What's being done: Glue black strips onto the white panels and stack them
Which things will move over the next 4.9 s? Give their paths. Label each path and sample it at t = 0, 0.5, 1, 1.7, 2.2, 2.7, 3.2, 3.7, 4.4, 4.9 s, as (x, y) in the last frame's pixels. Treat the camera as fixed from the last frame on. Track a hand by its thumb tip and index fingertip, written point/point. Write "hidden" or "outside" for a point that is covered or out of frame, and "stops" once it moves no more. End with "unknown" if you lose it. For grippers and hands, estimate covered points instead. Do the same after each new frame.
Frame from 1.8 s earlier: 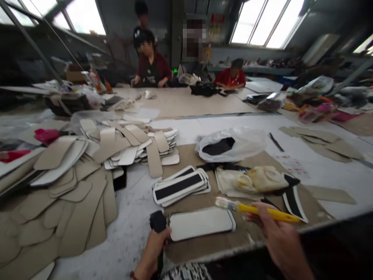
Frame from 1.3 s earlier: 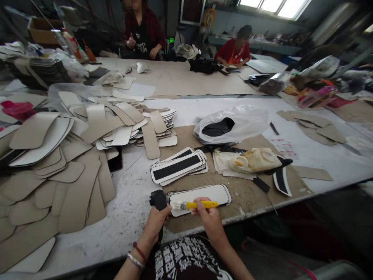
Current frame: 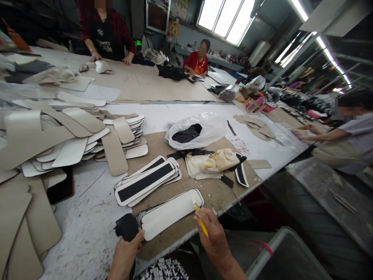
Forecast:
yellow-handled glue brush: (200, 219) (170, 237) (175, 222) (208, 212) (153, 232) (197, 226) (212, 215) (203, 208) (199, 206) (199, 204)
bundle of black strips: (127, 230) (127, 233) (126, 235) (121, 240) (119, 255) (116, 262) (124, 242) (130, 230) stops
black strip: hidden hidden hidden hidden hidden (159, 237) (173, 221) (173, 212) stops
left hand: (146, 228)/(143, 234) (146, 230)/(142, 240) (145, 232)/(144, 238) (140, 232)/(139, 241) (136, 253)/(145, 267) (136, 263)/(136, 270) (144, 236)/(139, 249) (149, 224)/(145, 229) (147, 225)/(144, 230) (148, 224)/(144, 233)
right hand: (199, 219)/(194, 213) (169, 238)/(163, 237) (180, 218)/(176, 217) (207, 213)/(204, 207) (136, 245)/(142, 241) (184, 210)/(187, 214) (200, 207)/(202, 210) (198, 204)/(198, 201) stops

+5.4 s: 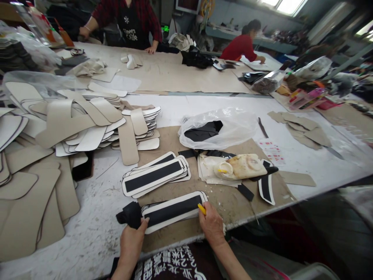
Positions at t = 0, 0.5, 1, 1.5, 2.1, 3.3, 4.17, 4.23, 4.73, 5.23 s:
yellow-handled glue brush: (203, 211) (210, 210) (211, 207) (214, 209) (216, 212) (218, 221) (198, 202) (200, 200) (199, 186) (199, 191)
bundle of black strips: (131, 218) (127, 220) (127, 220) (119, 224) (117, 225) (117, 222) (106, 209) (107, 207) (105, 205) (100, 207)
white rounded panel: (173, 211) (173, 211) (173, 211) (167, 216) (170, 220) (171, 214) (157, 197) stops
black strip: (173, 211) (174, 211) (174, 213) (167, 216) (170, 220) (171, 214) (156, 196) stops
left hand: (148, 218)/(144, 224) (148, 218)/(143, 224) (146, 219)/(141, 225) (140, 223)/(135, 224) (136, 226)/(136, 220) (137, 219)/(137, 208) (125, 205)/(126, 211) (125, 203)/(127, 207) (122, 199)/(122, 192) (118, 200)/(115, 190)
right hand: (203, 207)/(202, 209) (205, 204)/(206, 204) (207, 203)/(207, 206) (207, 202)/(207, 210) (200, 205)/(202, 207) (212, 199)/(211, 210) (190, 183)/(194, 190) (188, 182)/(193, 188) stops

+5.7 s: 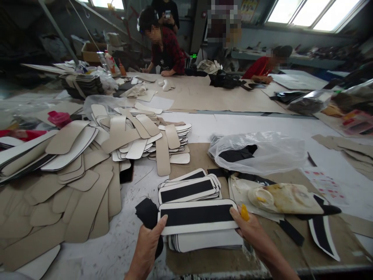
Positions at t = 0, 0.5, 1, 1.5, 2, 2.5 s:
yellow-handled glue brush: (246, 222) (239, 218) (234, 200) (236, 187) (202, 207) (212, 206)
bundle of black strips: (148, 217) (150, 207) (153, 196) stops
white rounded panel: (198, 216) (194, 205) (193, 192) (190, 191) stops
black strip: (198, 215) (194, 205) (193, 192) (190, 191) stops
left hand: (164, 214)/(159, 203) (163, 204)/(163, 213) (168, 193)/(167, 199) unknown
right hand: (229, 209)/(231, 214) (229, 196)/(230, 210) (222, 181)/(228, 191) (224, 181)/(226, 188) (192, 199)/(187, 191) (201, 198)/(195, 189)

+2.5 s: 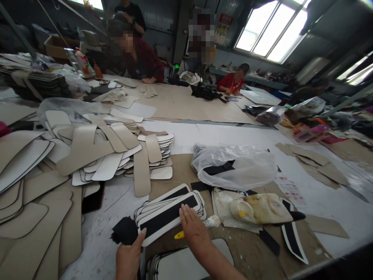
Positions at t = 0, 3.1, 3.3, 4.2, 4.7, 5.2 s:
yellow-handled glue brush: (197, 229) (283, 259) outside outside outside outside
bundle of black strips: (125, 233) (138, 272) (137, 270) (140, 267) (141, 267) (132, 274)
white rounded panel: (169, 218) (170, 208) stops
black strip: (169, 217) (170, 208) stops
left hand: (148, 228)/(144, 233) (157, 278)/(150, 270) (156, 277)/(149, 264) (159, 275)/(152, 270) (160, 275)/(153, 274) (148, 279)/outside
right hand: (185, 220)/(179, 210) (278, 248)/(271, 248) (216, 274)/(213, 278) (243, 278)/(238, 277) outside outside

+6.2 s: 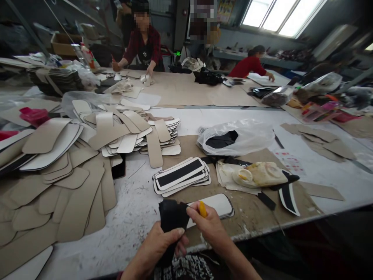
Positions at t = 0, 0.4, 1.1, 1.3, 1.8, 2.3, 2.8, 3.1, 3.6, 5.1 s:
yellow-handled glue brush: (203, 211) (237, 231) (237, 215) (236, 213) (233, 210) (231, 209) (229, 208) (230, 207) (239, 208) (247, 222)
bundle of black strips: (173, 220) (160, 232) (166, 211) (166, 211) (168, 211) (168, 210) (168, 210) (168, 210) (169, 210) (162, 214)
white rounded panel: (211, 208) (211, 208) (211, 208) (211, 208) (211, 208) (211, 208) (211, 208) (211, 208) (204, 209) (204, 212)
black strip: hidden (197, 228) (202, 211) stops
left hand: (184, 229)/(186, 239) (175, 240)/(172, 242) (179, 213)/(176, 217) (179, 213)/(177, 218) (181, 212)/(176, 218) (181, 213)/(174, 219) (181, 212)/(175, 218) (181, 212)/(175, 218) (180, 213)/(174, 218) (178, 212)/(176, 209)
right hand: (189, 207)/(194, 215) (225, 211)/(228, 220) (226, 206)/(227, 208) (226, 205)/(227, 207) (226, 204)/(227, 207) (228, 204)/(227, 207) (226, 204)/(227, 207) (226, 204)/(226, 207) (234, 203)/(231, 200) (235, 199)/(240, 209)

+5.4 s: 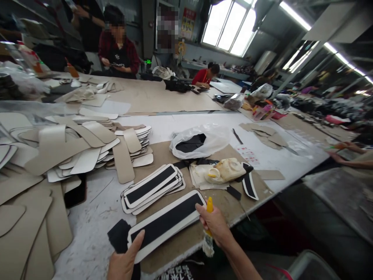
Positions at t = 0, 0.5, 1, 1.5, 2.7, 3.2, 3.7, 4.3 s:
yellow-handled glue brush: (209, 225) (209, 226) (209, 221) (207, 220) (190, 184) (203, 199) (184, 217) (186, 220)
bundle of black strips: (121, 240) (122, 239) (119, 239) (119, 237) hidden (101, 225) (127, 238) (133, 234)
white rounded panel: (167, 223) (169, 224) (166, 223) (166, 222) hidden (151, 185) stops
black strip: (167, 222) (169, 223) (166, 223) (166, 222) hidden (151, 185) stops
left hand: (143, 230)/(139, 229) (144, 230)/(139, 226) (143, 230)/(135, 225) (143, 227)/(136, 221) unknown
right hand: (197, 203)/(202, 208) (197, 205)/(205, 212) (198, 200)/(202, 206) (196, 199)/(202, 206) (185, 166)/(185, 173) (203, 182)/(196, 188) (189, 206)/(185, 213) (184, 217)/(183, 221)

